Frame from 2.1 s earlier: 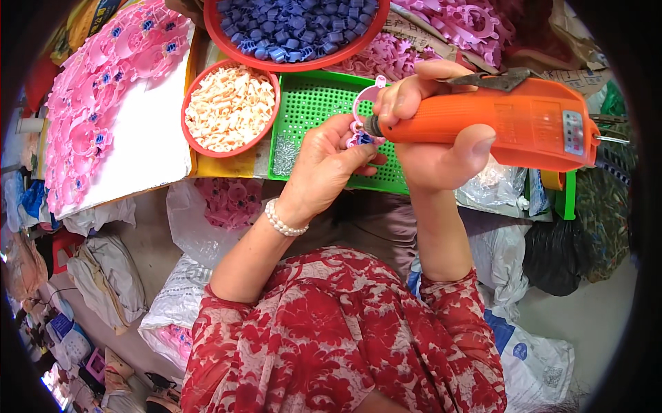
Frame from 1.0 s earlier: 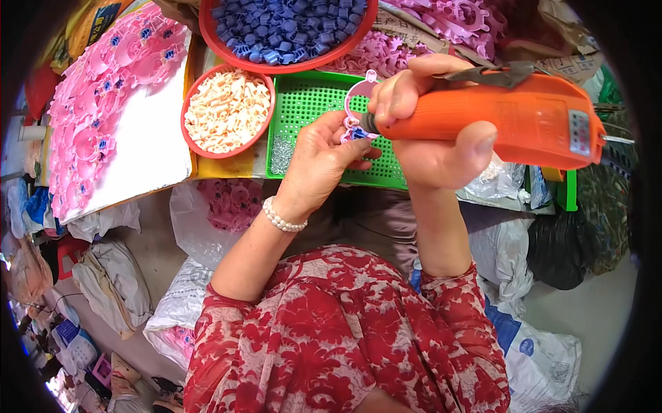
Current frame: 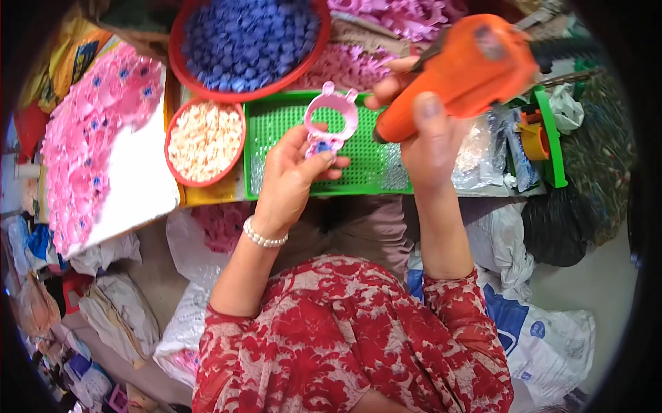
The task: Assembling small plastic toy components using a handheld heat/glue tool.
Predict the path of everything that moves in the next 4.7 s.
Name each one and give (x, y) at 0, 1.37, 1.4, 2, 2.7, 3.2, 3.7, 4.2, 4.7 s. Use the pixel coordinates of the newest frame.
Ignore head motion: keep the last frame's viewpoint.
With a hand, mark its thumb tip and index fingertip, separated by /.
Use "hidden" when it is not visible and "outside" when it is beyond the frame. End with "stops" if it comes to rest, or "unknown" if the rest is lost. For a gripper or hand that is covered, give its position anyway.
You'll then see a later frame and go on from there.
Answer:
orange electric screwdriver: (460, 74) (454, 100) (454, 99) (443, 73) (483, 147) (432, 124) (421, 114) (397, 107) (430, 107)
pink animal-shaped toy shell: (330, 121) (321, 129) (321, 129) (318, 125) (328, 128) (323, 123) (321, 123) (310, 124) (317, 122)
right hand: (425, 97)/(391, 63) (491, 112)/(404, 71) (492, 112)/(405, 69) (414, 95)/(406, 67) (528, 191)/(425, 78) (467, 184)/(360, 74) (423, 139)/(342, 72) (361, 128)/(320, 93) (422, 127)/(349, 72)

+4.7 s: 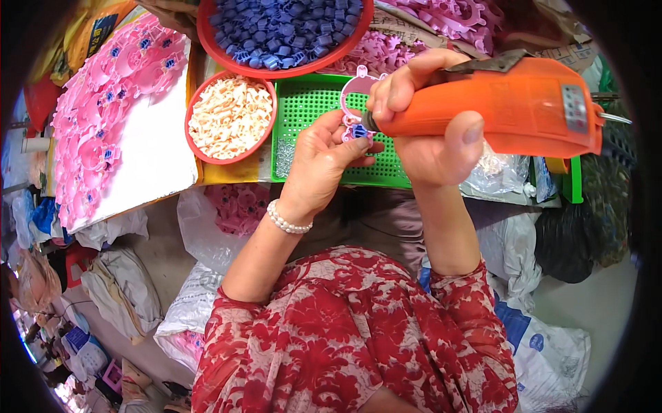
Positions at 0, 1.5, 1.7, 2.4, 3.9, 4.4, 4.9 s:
orange electric screwdriver: (491, 106) (456, 51) (458, 55) (449, 49) (443, 57) (413, 2) (413, 2)
pink animal-shaped toy shell: (357, 103) (355, 116) (361, 116) (333, 92) (336, 104) (299, 117) (301, 125)
small blue plastic insert: (359, 131) (344, 146) (350, 143) hidden (347, 171) (347, 171) (354, 165)
left hand: (369, 137)/(368, 116) (351, 149)/(351, 123) (355, 150)/(357, 123) (328, 121)/(319, 94) (301, 121)/(306, 93) (261, 138)/(288, 117) (265, 144)/(291, 125)
right hand: (486, 125)/(408, 55) (449, 71)/(468, 48) (459, 84)/(478, 41) (426, 63)/(437, 45) (429, 68)/(440, 52) (399, 147)/(400, 134) (365, 175)/(357, 171)

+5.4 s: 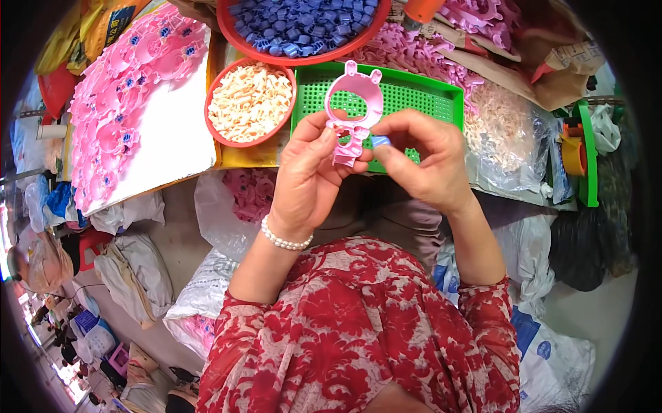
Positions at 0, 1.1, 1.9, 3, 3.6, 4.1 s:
pink animal-shaped toy shell: (353, 112) (366, 110) (355, 136) (373, 142) (376, 135) (384, 132)
small blue plastic insert: (381, 141) hidden hidden hidden hidden (377, 158)
small pink toy arm: hidden hidden hidden (401, 163) (410, 145) (416, 131)
left hand: (325, 128)/(339, 112) (347, 145)/(351, 116) (347, 155)/(355, 128) (368, 162)/(371, 131) (374, 155)/(376, 127) (374, 155)/(382, 130)
right hand: (383, 149)/(379, 131) (370, 142)/(378, 138) (452, 58)/(445, 46) (410, 162)/(406, 155) (406, 168)/(405, 158) (424, 131)/(429, 131)

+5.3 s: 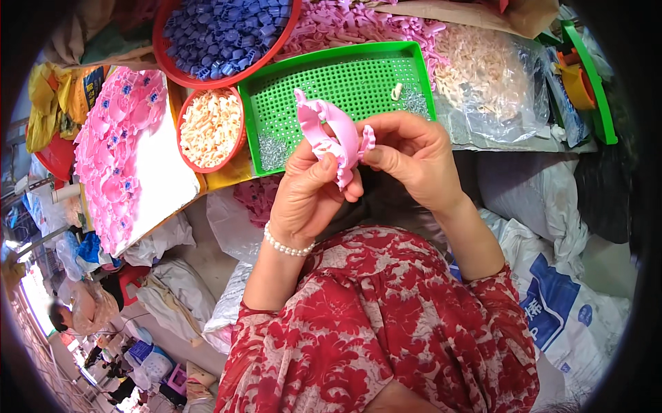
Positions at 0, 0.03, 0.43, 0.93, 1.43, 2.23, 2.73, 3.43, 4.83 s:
pink animal-shaped toy shell: (331, 136) (331, 136) (333, 135) (342, 138) (343, 132) (342, 132) (340, 122) (325, 109) (378, 163)
small blue plastic insert: hidden hidden hidden hidden hidden (350, 159) (344, 148) (327, 139) (357, 188)
small pink toy arm: (367, 139) (368, 141) (375, 141) (376, 135) (375, 122) hidden hidden hidden (393, 180)
left hand: (327, 158)/(338, 120) (329, 160)/(338, 119) (326, 152)/(350, 135) (342, 158)/(351, 134) (350, 152)/(340, 122) (327, 148)/(347, 123) (325, 135)/(343, 113) (338, 140)/(326, 103) (342, 167)/(355, 120)
right hand: (369, 152)/(359, 127) (369, 156)/(359, 130) (376, 154)/(368, 122) (379, 153)/(371, 130) (371, 146)/(371, 117) (368, 136)/(371, 112) (406, 104)/(407, 83) (406, 4)/outside (374, 143)/(368, 144)

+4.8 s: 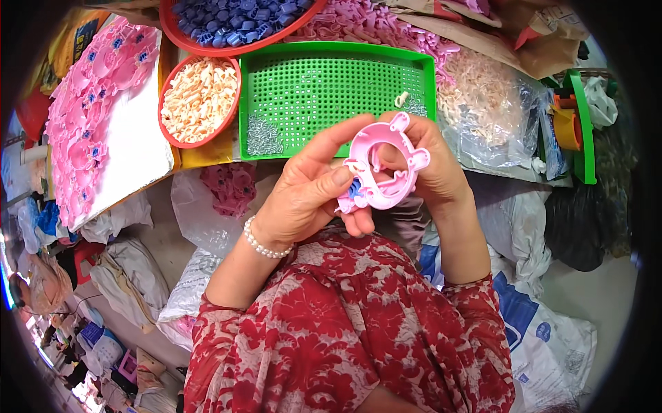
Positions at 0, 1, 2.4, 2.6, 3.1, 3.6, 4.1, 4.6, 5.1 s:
pink animal-shaped toy shell: (381, 165) (358, 165) (365, 175) (346, 196) (349, 219) (350, 237) (362, 238) (380, 209) (398, 193)
small blue plastic insert: (355, 187) hidden (351, 186) hidden hidden hidden hidden (364, 208) (376, 200)
small pink toy arm: (393, 185) (379, 190) (392, 190) (377, 211) (380, 226) (379, 238) (387, 246) hidden hidden
small pink toy arm: hidden (394, 145) (391, 157) (386, 170) (385, 197) (381, 205) (389, 228) (403, 179) (396, 158)
left hand: (346, 163)/(361, 118) (324, 156)/(331, 105) (332, 173)/(374, 123) (264, 153)/(345, 130) (304, 187)/(352, 154) (331, 210)/(350, 182) (338, 223)/(363, 186) (356, 183)/(378, 165) (377, 187)/(388, 152)
right hand: (381, 145)/(372, 144) (394, 167)/(388, 152) (385, 177)/(390, 169) (387, 192)/(388, 180) (384, 214)/(388, 192) (382, 219)/(386, 200) (388, 222)/(395, 210) (396, 202)/(395, 191) (394, 177)/(394, 172)

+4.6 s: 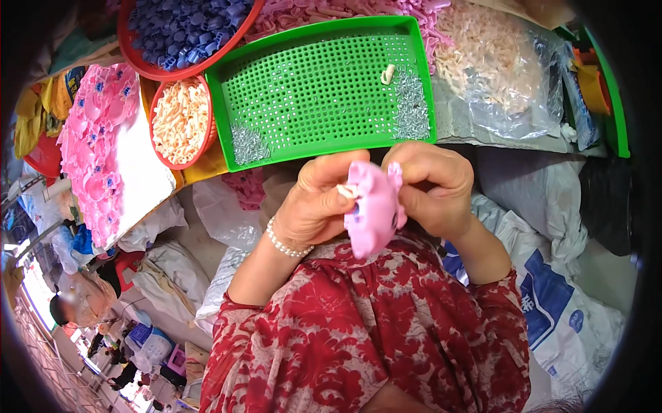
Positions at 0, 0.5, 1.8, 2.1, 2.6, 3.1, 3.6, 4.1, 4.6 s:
pink animal-shaped toy shell: (372, 209) (392, 190) (382, 149) (390, 140) (390, 143) (391, 139) (385, 130) (376, 125) (363, 147)
small blue plastic insert: (354, 210) (364, 201) (365, 176) (368, 174) (374, 172) (368, 168) (367, 158) (361, 159) (358, 171)
small pink toy arm: (394, 173) (388, 147) (358, 123) (365, 121) hidden hidden hidden hidden hidden
left hand: (339, 185)/(369, 157) (359, 189)/(378, 142) (359, 160)/(361, 127) (363, 162)/(366, 128) (366, 175)/(370, 124) (372, 173)/(371, 125) (367, 161)/(368, 116) (366, 167)/(361, 115) (364, 180)/(375, 133)
right hand: (387, 202)/(387, 187) (388, 169)/(387, 163) (387, 165)/(425, 102) (365, 166)/(361, 145) (371, 158)/(370, 140) (380, 154)/(376, 143) (399, 146)/(396, 117) (381, 163)/(362, 145) (388, 190)/(379, 175)

